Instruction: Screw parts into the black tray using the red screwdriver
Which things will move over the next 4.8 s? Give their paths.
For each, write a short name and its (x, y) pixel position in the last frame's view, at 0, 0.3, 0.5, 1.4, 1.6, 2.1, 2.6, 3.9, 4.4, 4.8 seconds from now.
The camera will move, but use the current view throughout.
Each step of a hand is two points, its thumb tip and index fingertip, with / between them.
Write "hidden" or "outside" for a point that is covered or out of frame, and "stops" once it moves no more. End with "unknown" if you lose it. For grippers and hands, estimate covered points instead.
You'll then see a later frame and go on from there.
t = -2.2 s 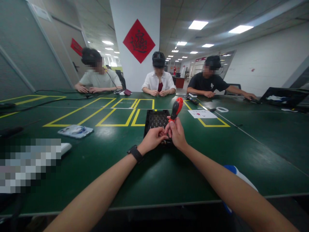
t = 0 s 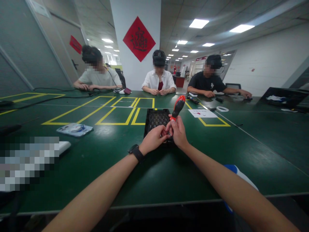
red and black screwdriver: (175, 114) (175, 114) (175, 114) (176, 114) (177, 115) (175, 114) (174, 114) (136, 118) (138, 120) (139, 119)
black tray: (159, 124) (159, 124) (159, 124) (159, 124) (159, 124) (159, 124) (159, 124) (159, 124) (164, 125) (208, 118)
small tan metallic part: hidden hidden hidden hidden hidden hidden hidden (159, 140) (166, 138) (217, 133)
left hand: (168, 136)/(166, 135) (167, 135)/(165, 136) (166, 134)/(168, 135) (167, 135)/(164, 135) (165, 134)/(167, 136) (167, 136)/(165, 135) (168, 136)/(167, 135) (133, 126)/(134, 127) (138, 125)/(135, 128) (137, 125)/(135, 126)
right hand: (174, 120)/(170, 116) (173, 120)/(170, 116) (174, 120)/(170, 116) (173, 121)/(170, 117) (174, 120)/(170, 116) (173, 121)/(169, 117) (173, 121)/(169, 117) (178, 122)/(176, 123) (173, 119)/(175, 118) (221, 117)/(224, 118)

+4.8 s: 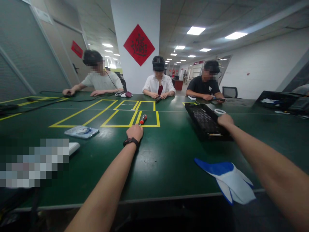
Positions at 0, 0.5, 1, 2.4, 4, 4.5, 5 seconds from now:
black tray: (206, 121) (237, 139) (233, 139) stops
small tan metallic part: (215, 135) (257, 158) (258, 157) hidden hidden (246, 142) (255, 156)
right hand: (219, 119)/(221, 120) (251, 135)/(251, 137) (245, 133)/(249, 132) unknown

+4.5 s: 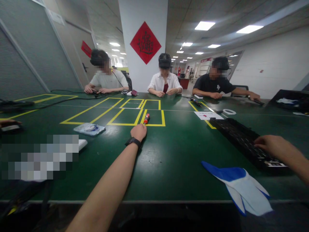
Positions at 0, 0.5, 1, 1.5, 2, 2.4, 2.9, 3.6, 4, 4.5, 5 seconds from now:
red and black screwdriver: (146, 121) (146, 122) (146, 122) (146, 122) (146, 122) (146, 122) (147, 121) (148, 113) (179, 113) (183, 127) (185, 131)
black tray: (244, 142) (244, 142) (244, 142) (244, 142) (244, 142) (245, 143) (210, 132) (165, 132) stops
small tan metallic part: (260, 146) (270, 162) (266, 147) (260, 146) (253, 145) (244, 144) (201, 135) (161, 136) (164, 137) (161, 136) (160, 135)
left hand: (146, 125)/(143, 129) (145, 126)/(143, 129) (145, 126)/(143, 129) (146, 126)/(143, 129) (146, 126)/(143, 129) (146, 126)/(144, 129) (147, 125)/(144, 129) (148, 120)/(148, 126) (169, 123)/(166, 132) (151, 128)/(151, 121) (151, 127)/(151, 120)
right hand: (256, 146)/(255, 145) (275, 159)/(276, 161) (265, 149)/(263, 146) unknown

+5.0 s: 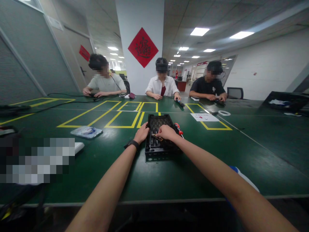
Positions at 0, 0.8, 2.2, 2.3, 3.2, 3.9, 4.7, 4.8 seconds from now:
small tan metallic part: (156, 136) (157, 144) stops
right hand: (156, 136)/(159, 137) (161, 145)/(158, 142) (163, 145)/(160, 145) (162, 145)/(160, 144) (161, 145)/(160, 144) (162, 145)/(160, 144) stops

